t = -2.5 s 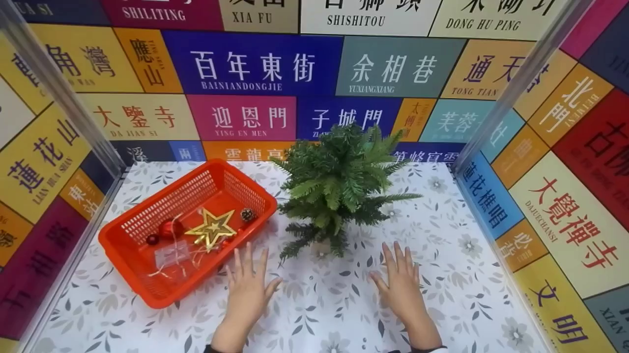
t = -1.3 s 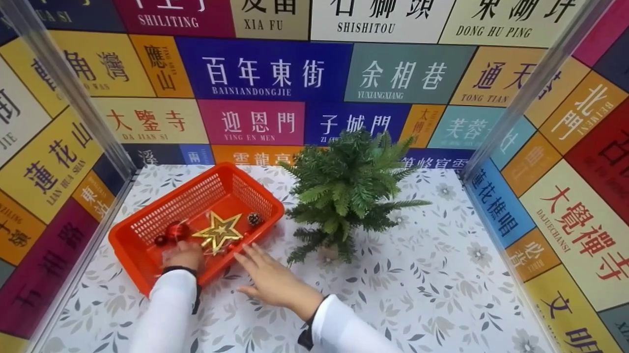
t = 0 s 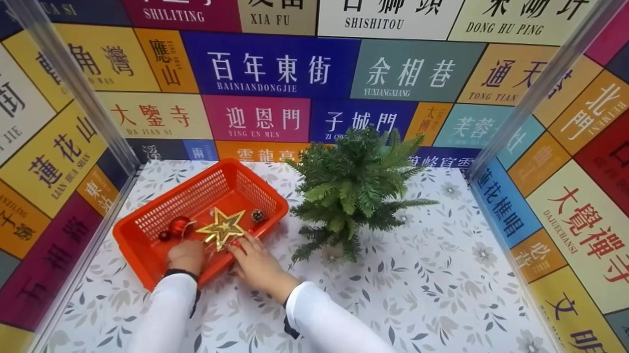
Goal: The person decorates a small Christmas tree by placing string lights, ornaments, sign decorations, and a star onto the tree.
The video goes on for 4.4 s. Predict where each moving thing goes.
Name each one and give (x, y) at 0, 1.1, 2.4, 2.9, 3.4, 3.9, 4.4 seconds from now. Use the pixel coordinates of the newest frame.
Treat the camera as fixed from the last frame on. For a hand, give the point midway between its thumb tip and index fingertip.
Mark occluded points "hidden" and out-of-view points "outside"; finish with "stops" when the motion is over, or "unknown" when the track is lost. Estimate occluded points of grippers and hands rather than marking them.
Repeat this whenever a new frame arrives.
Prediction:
clear string lights with battery box: hidden (201, 237) (257, 295) (327, 303) (343, 303) (335, 310) (336, 310)
right hand: (239, 252) (239, 232) (283, 296) (346, 295) (367, 295) (381, 294) (375, 286)

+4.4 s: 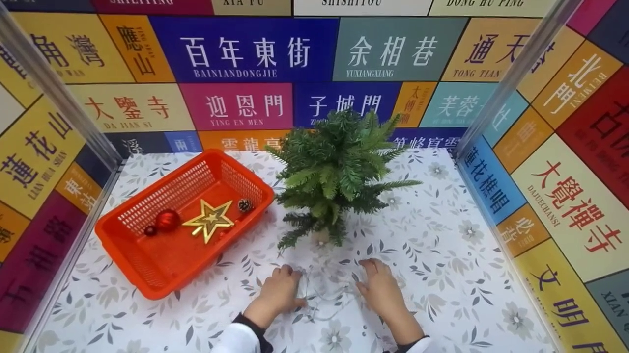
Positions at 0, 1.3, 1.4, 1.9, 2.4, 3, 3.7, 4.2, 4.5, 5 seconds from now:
clear string lights with battery box: (325, 293) (328, 275) (331, 276) (337, 273) (339, 274) (339, 272) (331, 261) (331, 254) (326, 247) (326, 237)
left hand: (309, 283) (295, 274) (287, 270) (271, 264) (282, 281) (278, 286) (251, 242) (230, 229) (223, 227) (219, 211)
right hand: (363, 269) (356, 261) (364, 258) (381, 254) (375, 255) (375, 265) (384, 258) (405, 260) (414, 253) (415, 240)

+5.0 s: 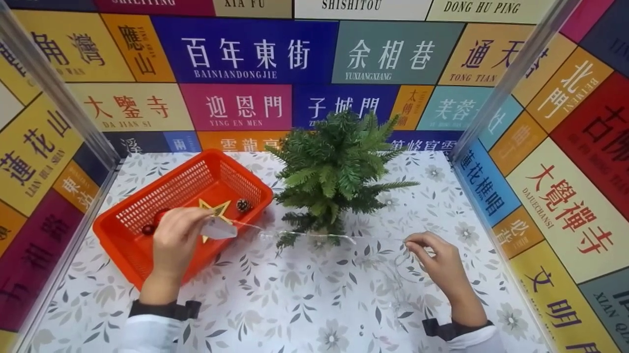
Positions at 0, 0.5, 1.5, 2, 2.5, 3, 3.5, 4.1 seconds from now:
clear string lights with battery box: (324, 236) (332, 225) (352, 227) (376, 225) (382, 224) (401, 201) (401, 189) (399, 182)
left hand: (219, 209) (238, 183) (252, 162) (280, 157) (288, 173) (293, 188) (293, 192) (295, 197)
right hand: (412, 240) (417, 231) (411, 233) (429, 225) (433, 221) (450, 184) (447, 173) (435, 168)

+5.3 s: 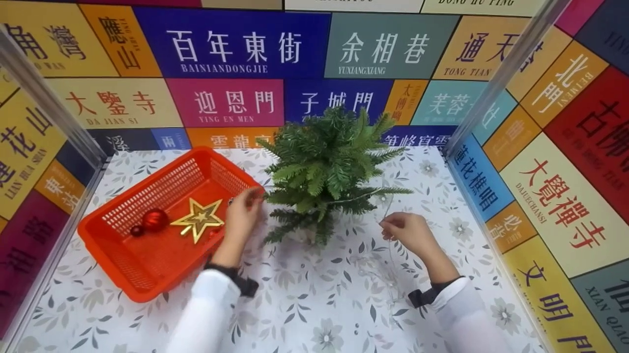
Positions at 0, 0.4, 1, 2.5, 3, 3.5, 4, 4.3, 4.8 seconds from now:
clear string lights with battery box: (374, 194) (375, 194) (381, 200) (356, 237) (345, 235) (338, 206) (338, 175) (352, 154) (367, 138)
left hand: (266, 190) (350, 261) (400, 260) (345, 263) (321, 267) (321, 232) (337, 153) (351, 130) (391, 99)
right hand: (386, 220) (388, 220) (386, 219) (415, 163) (418, 160) (416, 161) (415, 165) (414, 162) (416, 159)

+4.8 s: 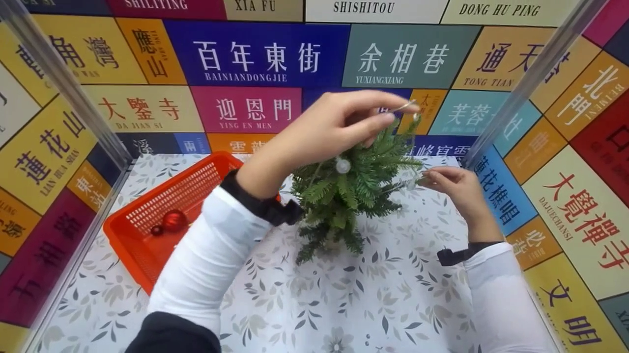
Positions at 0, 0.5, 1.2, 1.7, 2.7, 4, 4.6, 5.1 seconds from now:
clear string lights with battery box: (383, 147) (414, 133) (365, 96) (338, 117) (343, 102) (315, 127) (296, 188) (299, 197)
left hand: (408, 110) (429, 73) (338, 61) (324, 78) (314, 81) (304, 113) (275, 147) (278, 164)
right hand: (433, 169) (435, 168) (431, 152) (425, 147) (421, 130) (405, 143) (401, 155) (440, 170)

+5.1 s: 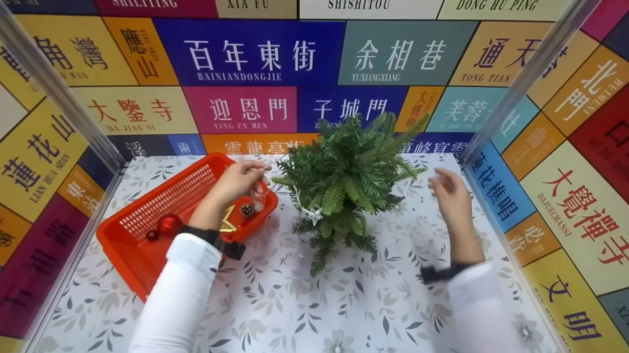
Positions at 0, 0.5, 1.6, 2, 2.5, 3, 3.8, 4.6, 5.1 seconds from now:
clear string lights with battery box: (297, 199) (298, 199) (300, 205) (300, 206) (267, 210) (302, 262) (359, 236) (383, 237) (390, 235)
left hand: (274, 166) (277, 167) (282, 171) (280, 168) (279, 164) (283, 188) (291, 186) (403, 279) (396, 300)
right hand: (439, 169) (335, 255) (303, 232) (300, 242) (278, 235) (345, 289) (425, 238) (421, 231) (423, 227)

